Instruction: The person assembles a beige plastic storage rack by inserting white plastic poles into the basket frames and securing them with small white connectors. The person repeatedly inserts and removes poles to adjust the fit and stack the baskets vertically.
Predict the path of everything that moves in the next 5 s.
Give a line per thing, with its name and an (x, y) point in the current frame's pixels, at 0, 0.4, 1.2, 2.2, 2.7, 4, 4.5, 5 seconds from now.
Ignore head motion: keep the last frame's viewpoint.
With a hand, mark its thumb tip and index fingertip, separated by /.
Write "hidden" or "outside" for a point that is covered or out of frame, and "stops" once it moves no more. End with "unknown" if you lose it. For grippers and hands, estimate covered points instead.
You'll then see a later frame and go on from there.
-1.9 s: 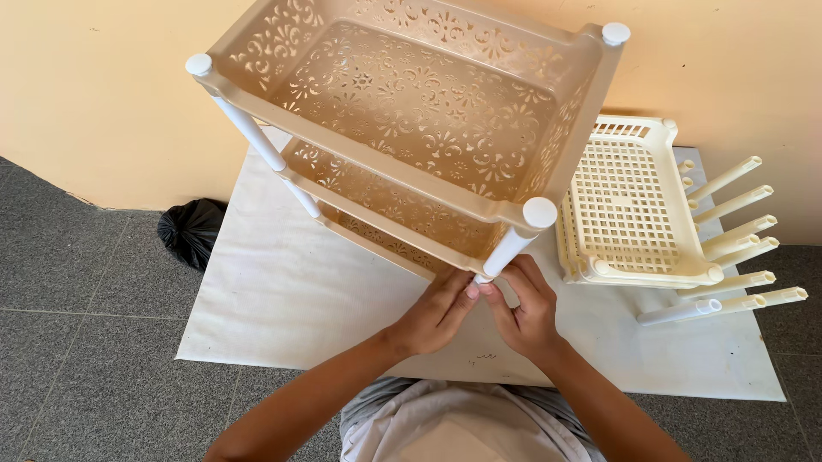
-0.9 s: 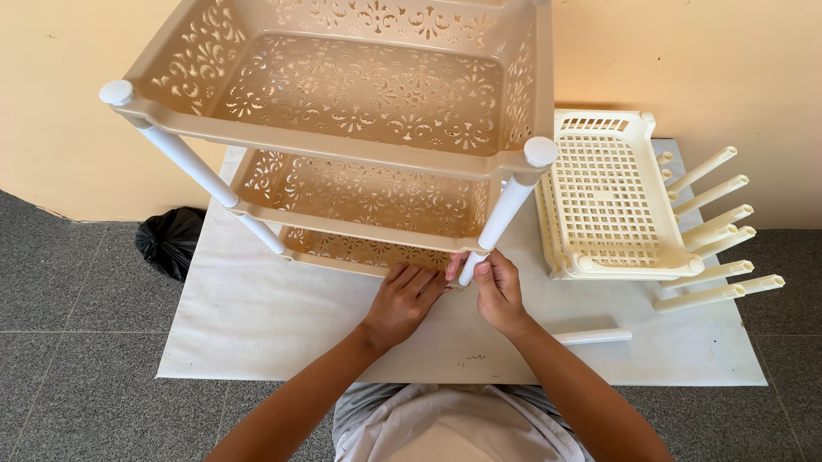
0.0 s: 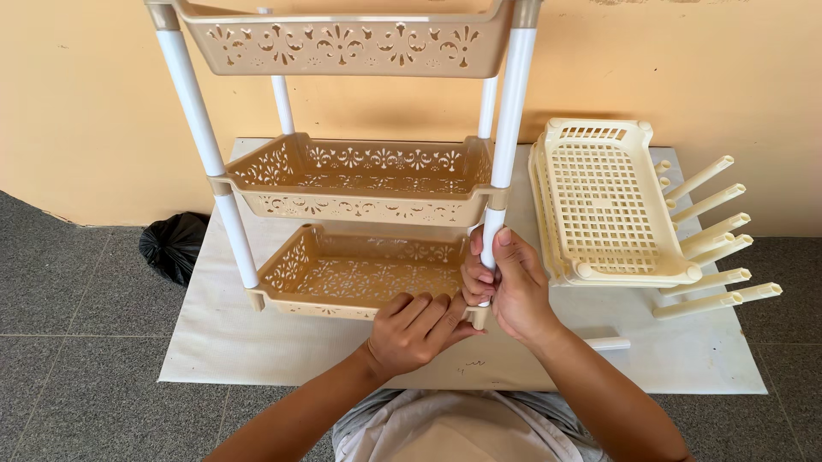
beige plastic storage rack: (360, 160) (364, 179) (376, 201) (379, 202) (380, 201) (384, 200) (379, 202) (382, 188)
beige perforated basket: (366, 272) (350, 320) (356, 319) (357, 317) (360, 315) (365, 316) (379, 323) (387, 308)
white plastic pole: (489, 253) (492, 255) (490, 247) (487, 250) (492, 248) (492, 244) (495, 256) (497, 228)
left hand: (479, 327)/(462, 291) (488, 354)/(466, 308) (494, 341)/(466, 297) (503, 337)/(457, 319) (517, 342)/(464, 314) (523, 345)/(464, 313) (488, 242)/(502, 230) (498, 247)/(484, 238)
right hand: (508, 232)/(478, 255) (505, 227)/(478, 248) (486, 262)/(489, 285) (467, 261)/(490, 279) (514, 220)/(519, 219) (490, 202)/(493, 237) (509, 255)/(506, 259) (447, 336)/(481, 265)

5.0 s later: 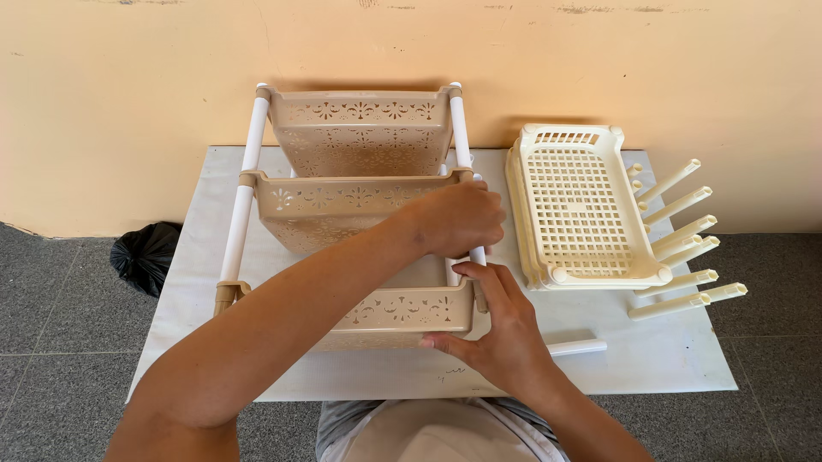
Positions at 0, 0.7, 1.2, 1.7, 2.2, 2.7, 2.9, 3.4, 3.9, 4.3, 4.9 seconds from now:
beige plastic storage rack: (357, 193) (353, 188) (352, 186) (350, 183) (348, 182) (374, 199) (360, 217) (338, 223) (345, 226) stops
beige perforated basket: (362, 316) (368, 303) (364, 301) (363, 298) (364, 295) (395, 310) (422, 313) (463, 224) (470, 219) (471, 217) (487, 220)
white plastic pole: (475, 231) (470, 227) (472, 227) (471, 220) (473, 215) (489, 209) (477, 186) (400, 124) stops
left hand: (476, 250)/(462, 242) (489, 244)/(453, 235) (489, 238)/(452, 235) (486, 236)/(460, 234) (467, 231)/(491, 203) (329, 219)/(324, 183) (320, 231)/(319, 201) (358, 254)/(345, 242) (437, 346)/(433, 319) (459, 347)/(445, 321) (447, 351)/(445, 318)
right hand: (425, 343)/(458, 269) (423, 325)/(458, 254) (424, 321)/(461, 253) (424, 319)/(461, 252) (430, 313)/(460, 243) (466, 321)/(487, 250) (495, 295)/(497, 221) (449, 359)/(431, 313) (455, 356)/(464, 332) (462, 341)/(480, 332) (487, 317)/(525, 323)

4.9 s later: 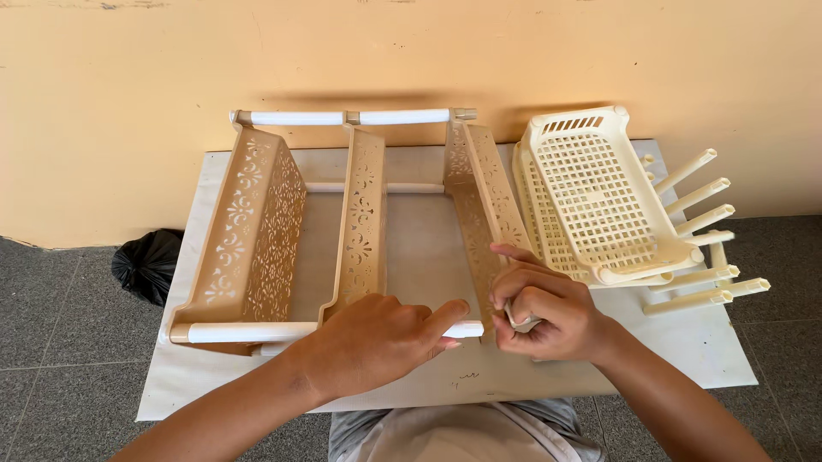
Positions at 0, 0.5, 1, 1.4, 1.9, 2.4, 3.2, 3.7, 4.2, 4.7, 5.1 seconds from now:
beige plastic storage rack: (344, 226) (346, 226) (348, 227) (345, 231) (342, 241) (346, 247) (349, 251) (346, 250) (345, 253) stops
beige perforated basket: (488, 216) (481, 216) (485, 227) (483, 228) (481, 243) (482, 247) (483, 247) (479, 248) (478, 251) stops
white plastic pole: (405, 117) (405, 117) (400, 117) (396, 118) (398, 130) (402, 134) stops
left hand: (453, 352)/(450, 318) (465, 370)/(444, 325) (434, 133)/(425, 112) (439, 121)/(424, 111) (435, 142)/(437, 125) (439, 142)/(436, 127) (442, 151)/(438, 134) (448, 152)/(429, 144) (442, 154)/(433, 140) (449, 154)/(427, 136) (449, 151)/(432, 131)
right hand: (492, 315)/(531, 320) (492, 331)/(501, 316) (459, 130)/(469, 102) (446, 130)/(443, 110) (444, 140)/(449, 126) (444, 137)/(449, 127) (435, 134)/(449, 133) (434, 128)/(450, 132) (436, 138)/(444, 132) (436, 130)/(444, 133) (447, 113)/(446, 129)

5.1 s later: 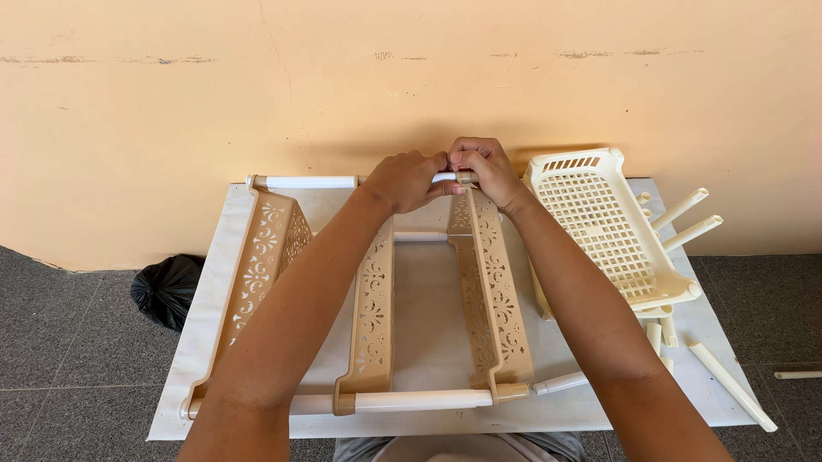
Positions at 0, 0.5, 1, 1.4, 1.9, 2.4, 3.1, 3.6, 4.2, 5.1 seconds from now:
beige plastic storage rack: (362, 289) (361, 287) (363, 290) (363, 289) (355, 286) (355, 286) (352, 243) (345, 237) (339, 229) (332, 232)
beige perforated basket: (491, 289) (489, 288) (493, 291) (489, 290) (483, 288) (481, 288) (499, 257) (506, 269) (519, 218) (514, 218)
white plastic pole: (414, 180) (411, 180) (416, 183) (415, 181) (413, 180) (409, 180) (424, 138) (432, 235) (429, 278) (419, 292)
left hand: (460, 190)/(444, 172) (456, 194)/(448, 181) (462, 194)/(440, 202) (461, 192)/(437, 189) (459, 195)/(429, 189) (444, 196)/(438, 177) (468, 151)/(447, 122) (483, 255)/(471, 216) (465, 308)/(459, 283) (471, 318)/(459, 294)
right hand: (459, 156)/(457, 171) (455, 180)/(458, 175) (454, 164)/(443, 186) (454, 157)/(448, 184) (454, 163)/(449, 184) (449, 184)/(444, 170) (481, 152)/(483, 121) (491, 247)/(516, 224) (481, 302)/(504, 290) (487, 305)/(502, 305)

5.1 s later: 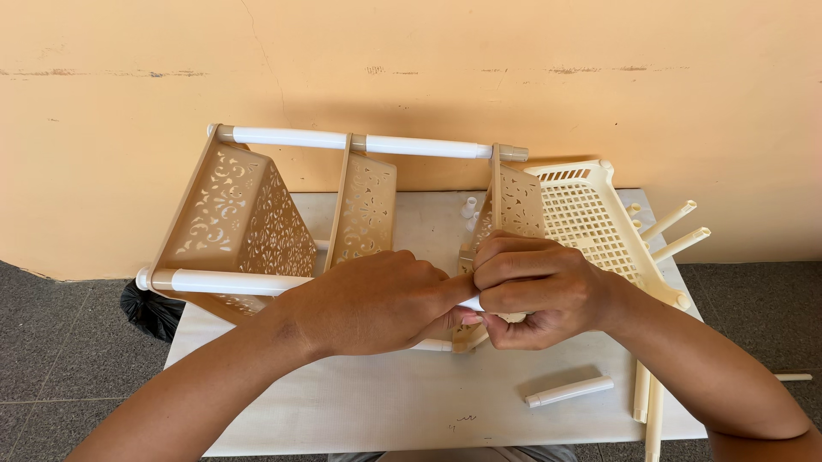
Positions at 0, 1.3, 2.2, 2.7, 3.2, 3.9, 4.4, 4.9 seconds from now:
beige plastic storage rack: (327, 237) (326, 237) (322, 235) (342, 228) (338, 221) stops
beige perforated basket: (506, 225) (497, 229) (490, 222) (505, 207) (509, 204) (508, 203) (506, 199) (507, 197)
white plastic pole: (414, 296) (421, 282) (420, 275) (443, 248) (451, 239) (451, 238) stops
left hand: (465, 322)/(453, 299) (459, 299)/(451, 271) (444, 314)/(450, 249) (400, 261)/(374, 233) stops
right hand: (481, 310)/(494, 310) (466, 293)/(473, 272) (471, 285)/(470, 259) (415, 284)/(441, 247) (393, 233)/(451, 251) (393, 209)/(438, 235) (411, 209)/(451, 249) (408, 204)/(443, 243)

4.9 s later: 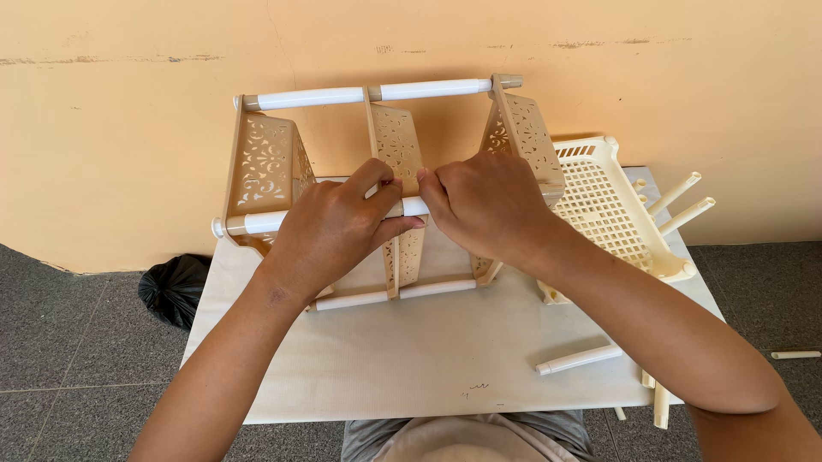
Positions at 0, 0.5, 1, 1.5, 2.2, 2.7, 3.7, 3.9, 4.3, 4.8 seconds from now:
beige plastic storage rack: (357, 193) (358, 191) (363, 192) (360, 194) (361, 193) (334, 189) (286, 197) stops
beige perforated basket: (520, 164) (520, 167) (528, 169) (523, 169) (527, 171) (523, 157) (511, 237) (508, 217) (480, 205) (462, 213)
white plastic pole: (465, 201) (466, 205) (470, 206) (469, 208) (473, 203) (490, 199) (687, 211) (664, 213) (621, 245) (596, 246)
left hand: (420, 232)/(392, 201) (417, 238)/(393, 203) (422, 234)/(394, 204) (420, 236)/(401, 203) (420, 228)/(390, 202) (414, 225)/(388, 198) (446, 339)/(413, 304) (498, 346)/(478, 341) (476, 239)/(483, 247) (466, 245)/(467, 241)
right hand: (425, 175)/(459, 212) (430, 180)/(469, 221) (416, 177)/(457, 221) (428, 182)/(456, 214) (436, 182)/(475, 223) (460, 175)/(484, 204) (749, 183)/(672, 228) (711, 194)/(648, 232) (626, 230)/(607, 261) (595, 205)/(581, 254)

